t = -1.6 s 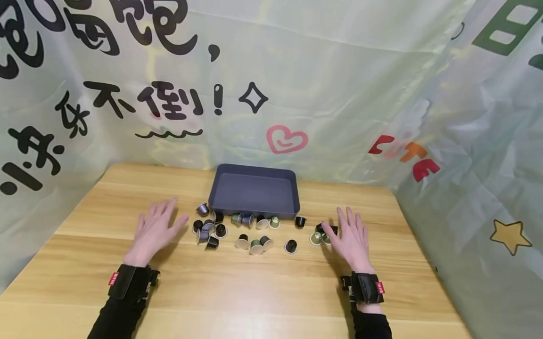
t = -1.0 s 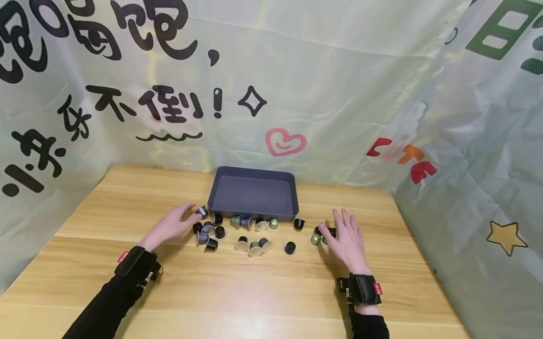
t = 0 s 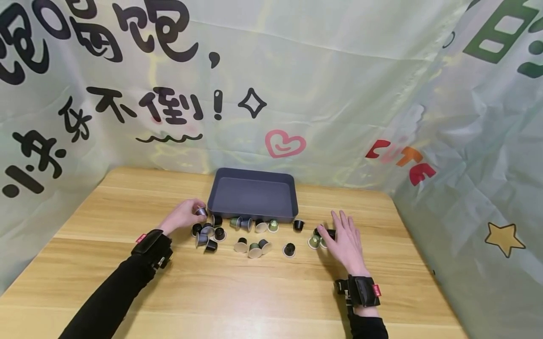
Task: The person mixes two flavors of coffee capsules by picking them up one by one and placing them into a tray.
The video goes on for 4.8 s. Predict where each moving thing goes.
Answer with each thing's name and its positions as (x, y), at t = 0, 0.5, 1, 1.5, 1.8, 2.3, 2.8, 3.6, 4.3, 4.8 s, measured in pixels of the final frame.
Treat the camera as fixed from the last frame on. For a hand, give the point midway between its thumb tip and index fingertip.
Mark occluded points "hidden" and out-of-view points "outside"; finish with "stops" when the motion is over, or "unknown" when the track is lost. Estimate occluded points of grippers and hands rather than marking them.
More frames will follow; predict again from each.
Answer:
blue-gray coffee capsule: (202, 213) (202, 212) (196, 210) (199, 201) (208, 198) (219, 198) (225, 205) (216, 209) stops
left hand: (208, 214) (209, 215) (204, 214) (207, 204) (216, 200) (226, 197) (228, 196) (206, 211) (205, 220) (204, 221)

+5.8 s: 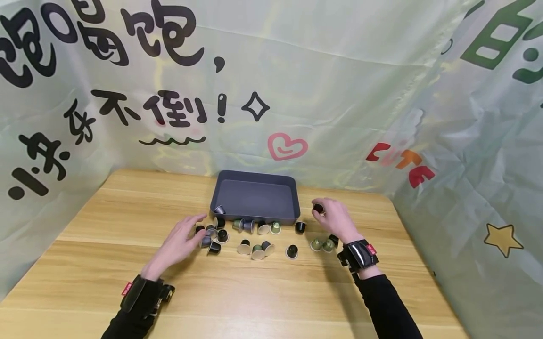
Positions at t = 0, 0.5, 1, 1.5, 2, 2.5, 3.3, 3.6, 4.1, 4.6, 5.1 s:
black coffee capsule: (318, 208) (298, 202) (288, 205) (286, 210) stops
left hand: (207, 224) (207, 225) (210, 228) (211, 229) (210, 230) (210, 233) (216, 247) (219, 239) (222, 234) (221, 233) (216, 236)
right hand: (317, 208) (298, 201) (288, 206) (288, 210) (290, 207) (301, 215) (306, 222) stops

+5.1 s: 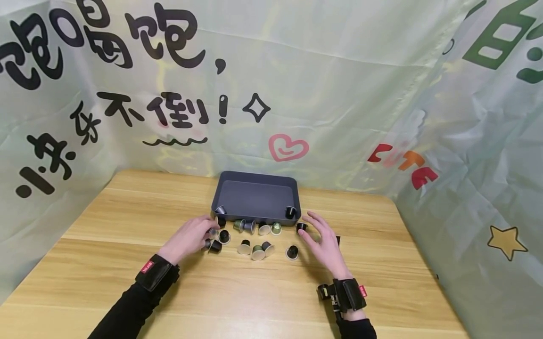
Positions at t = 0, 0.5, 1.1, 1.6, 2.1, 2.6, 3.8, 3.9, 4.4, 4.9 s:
blue-gray coffee capsule: (212, 232) (211, 233) (208, 230) (216, 215) (222, 199) (230, 193) (229, 200) stops
left hand: (217, 236) (216, 236) (217, 236) (223, 220) (232, 202) (238, 196) (197, 221) stops
right hand: (306, 226) (306, 226) (305, 226) (305, 226) (305, 226) (305, 226) (325, 230) (327, 230) (334, 232) (338, 237)

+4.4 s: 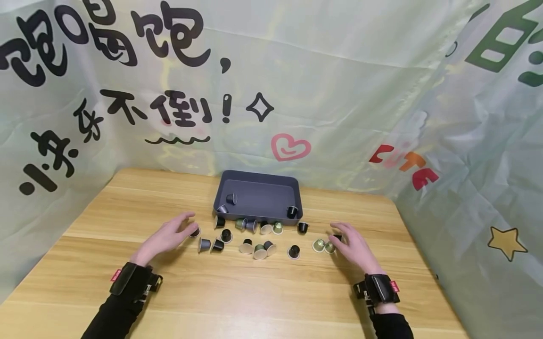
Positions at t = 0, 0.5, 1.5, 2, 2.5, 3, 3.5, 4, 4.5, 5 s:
black coffee capsule: (337, 238) (336, 238) (341, 232) (338, 226) (321, 219) (304, 212) (294, 206) (286, 204) (281, 205) (275, 208)
right hand: (335, 232) (339, 236) (341, 234) (338, 229) (320, 220) (303, 212) (291, 205) (284, 204) (279, 206) (272, 209)

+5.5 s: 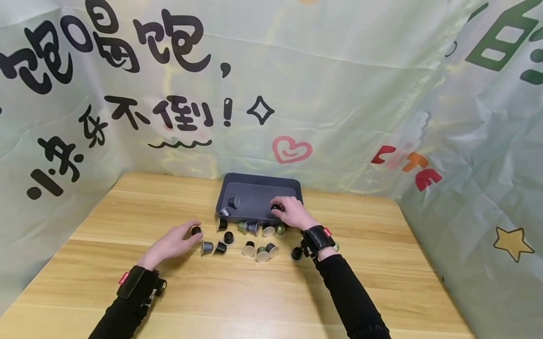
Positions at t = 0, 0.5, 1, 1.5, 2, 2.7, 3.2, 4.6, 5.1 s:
blue-gray coffee capsule: (207, 248) (207, 248) (207, 248) (207, 248) (207, 248) (207, 248) (208, 248) (207, 247) (210, 237)
left hand: (205, 230) (205, 230) (205, 230) (210, 221) (210, 229) (214, 252) (210, 253) (210, 253) (214, 242)
right hand: (275, 208) (277, 209) (285, 207) (295, 211) (296, 213) (309, 208) (308, 208) (305, 211) (302, 212)

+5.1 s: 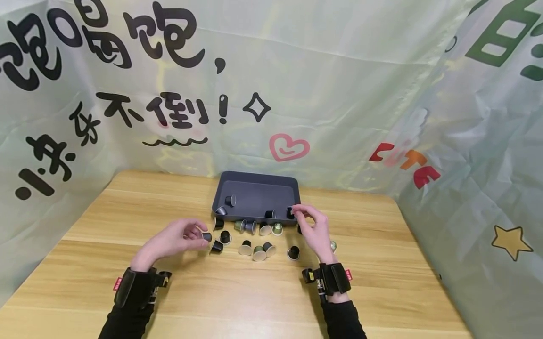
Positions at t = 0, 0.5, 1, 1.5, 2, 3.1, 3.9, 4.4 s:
blue-gray coffee capsule: (206, 236) (207, 232) (208, 222) (207, 218) (209, 214) (244, 206) (256, 206) (256, 206)
left hand: (210, 241) (210, 235) (211, 226) (211, 222) (215, 218) (243, 204) (201, 216) (200, 217)
right hand: (299, 211) (297, 212) (295, 213) (295, 213) (294, 213) (296, 213) (306, 212) (319, 219)

